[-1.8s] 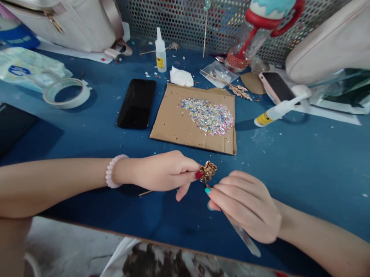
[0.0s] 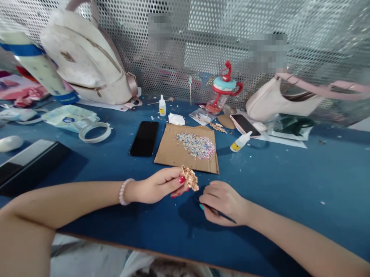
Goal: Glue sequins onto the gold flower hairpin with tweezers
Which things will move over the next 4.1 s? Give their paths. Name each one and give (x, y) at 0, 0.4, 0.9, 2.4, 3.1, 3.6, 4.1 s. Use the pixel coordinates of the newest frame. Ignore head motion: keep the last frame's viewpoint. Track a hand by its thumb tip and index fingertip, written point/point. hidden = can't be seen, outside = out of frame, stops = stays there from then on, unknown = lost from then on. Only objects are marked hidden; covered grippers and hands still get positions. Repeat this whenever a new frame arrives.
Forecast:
gold flower hairpin: (190, 178) (172, 173) (171, 199) (180, 219) (182, 218) (183, 218) (183, 222)
metal tweezers: (216, 211) (216, 214) (218, 217) (224, 222) (229, 227) (229, 229) (229, 231)
left hand: (186, 178)/(179, 189) (173, 176)/(161, 188) (162, 189)/(158, 202) (181, 244)/(166, 209) (184, 243)/(168, 210) (183, 244)/(168, 210) (183, 249)/(169, 213)

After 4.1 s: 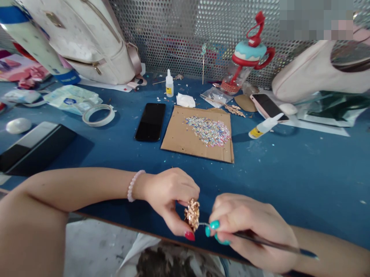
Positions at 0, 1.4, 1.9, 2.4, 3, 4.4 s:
gold flower hairpin: (193, 214) (208, 183) (207, 187) (208, 190) (209, 190) (209, 187)
metal tweezers: (258, 240) (274, 198) (273, 226) (265, 231) (250, 233) (242, 229)
left hand: (193, 243)/(177, 203) (203, 186)/(197, 209) (203, 192)/(200, 214) (202, 196)/(202, 217) (201, 198)/(199, 221) (199, 196)/(196, 217)
right hand: (225, 239)/(216, 241) (241, 190)/(239, 189) (232, 200)/(230, 206) (228, 203)/(229, 205) (220, 203)/(222, 207) (220, 200)/(220, 211)

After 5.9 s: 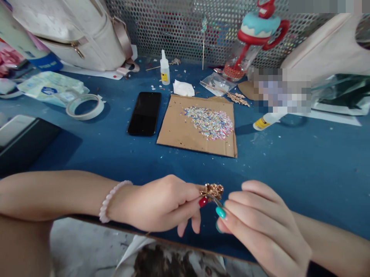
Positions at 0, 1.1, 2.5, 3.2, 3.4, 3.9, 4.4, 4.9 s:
gold flower hairpin: (213, 192) (210, 188) (211, 187) (207, 167) (206, 165) (205, 162) (206, 166) (206, 169)
metal tweezers: (245, 242) (246, 236) (240, 233) (259, 227) (254, 217) (259, 214) (261, 222) (256, 227)
left hand: (202, 204)/(196, 226) (203, 195)/(190, 212) (202, 197)/(191, 213) (199, 175)/(200, 192) (200, 174)/(203, 190) (200, 170)/(205, 186) (202, 179)/(197, 188) (199, 186)/(201, 186)
right hand: (220, 212)/(227, 219) (223, 200)/(226, 211) (218, 204)/(227, 213) (222, 192)/(222, 198) (221, 193)/(221, 198) (223, 193)/(222, 197) (227, 199)/(224, 200) (224, 208)/(220, 207)

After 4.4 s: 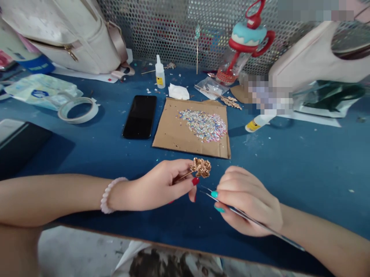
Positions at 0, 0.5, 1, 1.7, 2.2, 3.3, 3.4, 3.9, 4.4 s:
gold flower hairpin: (201, 168) (201, 171) (203, 173) (198, 171) (200, 176) (201, 177) (201, 178) (201, 176) (200, 174)
metal tweezers: (251, 219) (248, 225) (239, 213) (230, 198) (240, 199) (242, 208) (243, 208) (241, 217) (233, 216)
left hand: (197, 181)/(193, 189) (195, 187)/(196, 188) (199, 179)/(197, 191) (199, 183)/(198, 190) (200, 183)/(204, 191) (195, 187)/(200, 196) (195, 188)/(201, 196) (196, 185)/(198, 195) (195, 186)/(198, 193)
right hand: (221, 199)/(218, 201) (218, 207)/(215, 207) (211, 196)/(211, 193) (207, 187)/(206, 184) (214, 185)/(215, 185) (216, 188)/(218, 194) (217, 188)/(219, 193) (216, 194)/(218, 199) (213, 193)/(213, 197)

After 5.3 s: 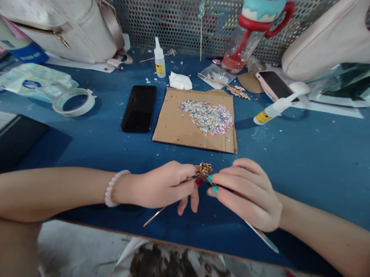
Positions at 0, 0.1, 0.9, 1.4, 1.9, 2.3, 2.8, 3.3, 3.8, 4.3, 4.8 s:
metal tweezers: (243, 219) (243, 219) (258, 219) (267, 221) (263, 229) (264, 219) (267, 220) (269, 224) (268, 226) (269, 231) (268, 233)
left hand: (197, 183)/(201, 191) (197, 183)/(201, 191) (198, 184)/(206, 192) (199, 178)/(202, 184) (201, 175)/(200, 183) (201, 174)/(200, 181) (199, 175)/(198, 183) (203, 175)/(200, 183) stops
right hand: (220, 190)/(218, 195) (220, 190)/(218, 196) (225, 189)/(227, 196) (227, 189)/(230, 197) (225, 193)/(229, 200) (226, 186)/(229, 191) (230, 186)/(231, 192) (232, 190)/(231, 196) (233, 190)/(231, 197) (231, 192)/(231, 200) unknown

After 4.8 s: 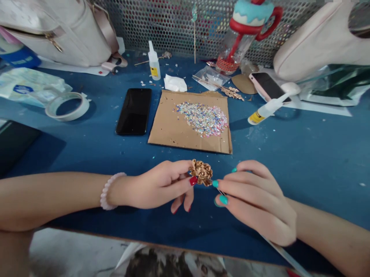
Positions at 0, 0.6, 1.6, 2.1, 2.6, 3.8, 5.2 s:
gold flower hairpin: (201, 172) (202, 175) (202, 177) (202, 179) (202, 179) (202, 178) (203, 183)
metal tweezers: (260, 233) (259, 236) (262, 230) (266, 218) (258, 224) (272, 206) (257, 232)
left hand: (199, 179)/(197, 186) (197, 182)/(193, 191) (193, 184)/(198, 194) (193, 187)/(193, 199) (191, 189)/(197, 199) (196, 185)/(193, 197) (192, 190)/(201, 201)

